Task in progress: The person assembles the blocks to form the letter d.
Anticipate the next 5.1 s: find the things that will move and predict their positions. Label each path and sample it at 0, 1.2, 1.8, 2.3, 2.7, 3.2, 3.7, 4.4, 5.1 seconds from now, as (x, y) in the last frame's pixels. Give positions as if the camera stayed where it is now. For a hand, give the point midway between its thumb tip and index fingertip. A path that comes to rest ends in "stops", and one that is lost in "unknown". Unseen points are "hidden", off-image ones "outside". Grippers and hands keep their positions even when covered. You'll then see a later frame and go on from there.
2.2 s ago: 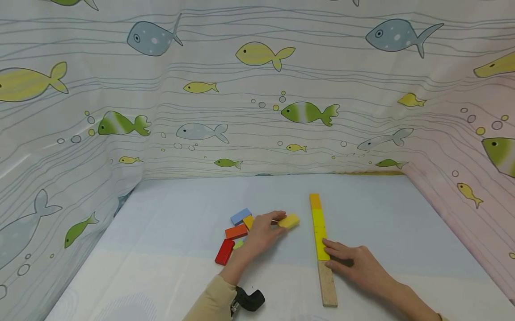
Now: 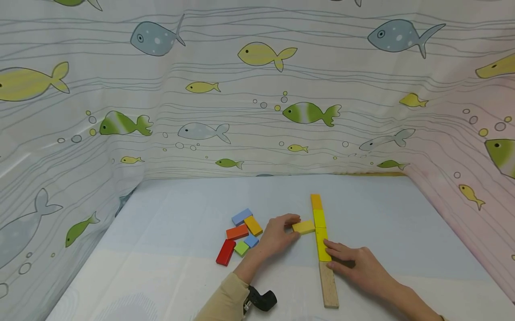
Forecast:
long blue block: (242, 216) (242, 216) (242, 216) (242, 216) (241, 216) (240, 215) (241, 215) (243, 212) (261, 217)
left hand: (295, 226) (269, 225) (232, 215) (231, 217) (230, 217) (230, 217) (230, 216) (232, 214) (250, 220)

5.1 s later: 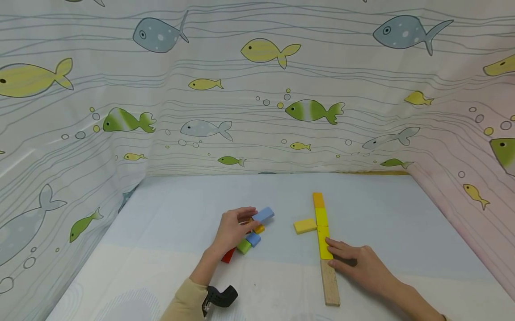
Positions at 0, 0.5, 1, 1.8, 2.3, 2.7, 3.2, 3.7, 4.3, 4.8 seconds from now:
long blue block: (263, 215) (276, 225) (282, 233) stops
left hand: (252, 217) (265, 226) (272, 233) (275, 239) (276, 238) (276, 237) (276, 237) (266, 233) (238, 228) (230, 227)

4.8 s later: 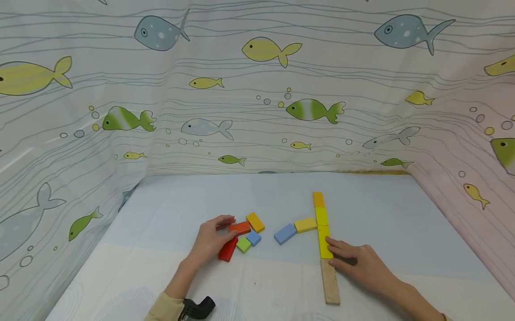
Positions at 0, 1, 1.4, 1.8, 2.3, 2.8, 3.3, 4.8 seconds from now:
orange-red block: (240, 228) (237, 225) (236, 224) (236, 223) (238, 223) (240, 224) (253, 234) (270, 251)
left hand: (230, 226) (227, 226) (227, 225) (227, 224) (228, 223) (231, 225) (245, 234) (263, 256)

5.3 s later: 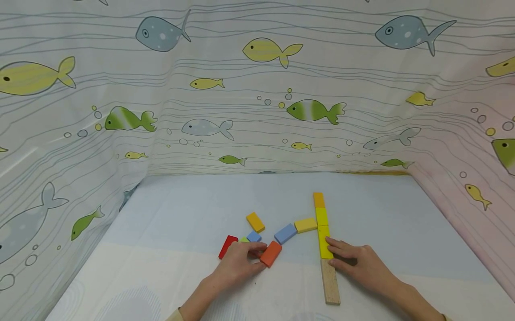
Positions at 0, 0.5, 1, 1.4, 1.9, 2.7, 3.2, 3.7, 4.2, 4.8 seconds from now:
left hand: (263, 259) (263, 258) (264, 259) (263, 260) (263, 259) (235, 240) (224, 245) (223, 247) (223, 248) (226, 244)

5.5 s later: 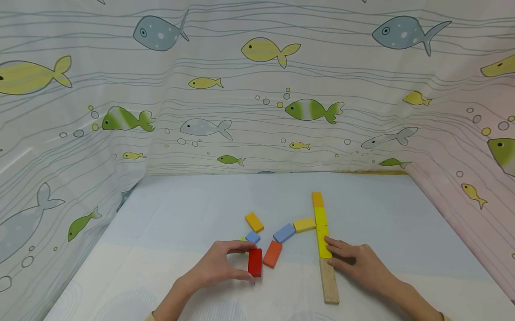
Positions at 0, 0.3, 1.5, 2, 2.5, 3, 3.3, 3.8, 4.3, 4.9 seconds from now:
dark red block: (255, 262) (258, 269) (265, 284) (269, 282) stops
left hand: (250, 262) (255, 269) (260, 285) (263, 282) (264, 282) (265, 282) (265, 282) (265, 282) (264, 280) (253, 248)

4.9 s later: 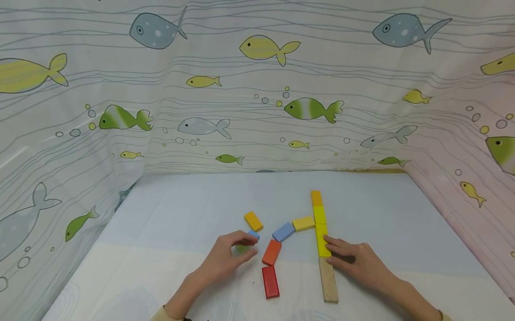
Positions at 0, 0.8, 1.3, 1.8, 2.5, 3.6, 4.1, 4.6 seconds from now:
amber yellow block: (253, 220) (253, 220) (254, 220) (254, 221) (258, 223) (280, 256) (290, 280) (293, 295)
left hand: (252, 249) (251, 221) (250, 220) (250, 221) (254, 224) (278, 258) (289, 282) (293, 297)

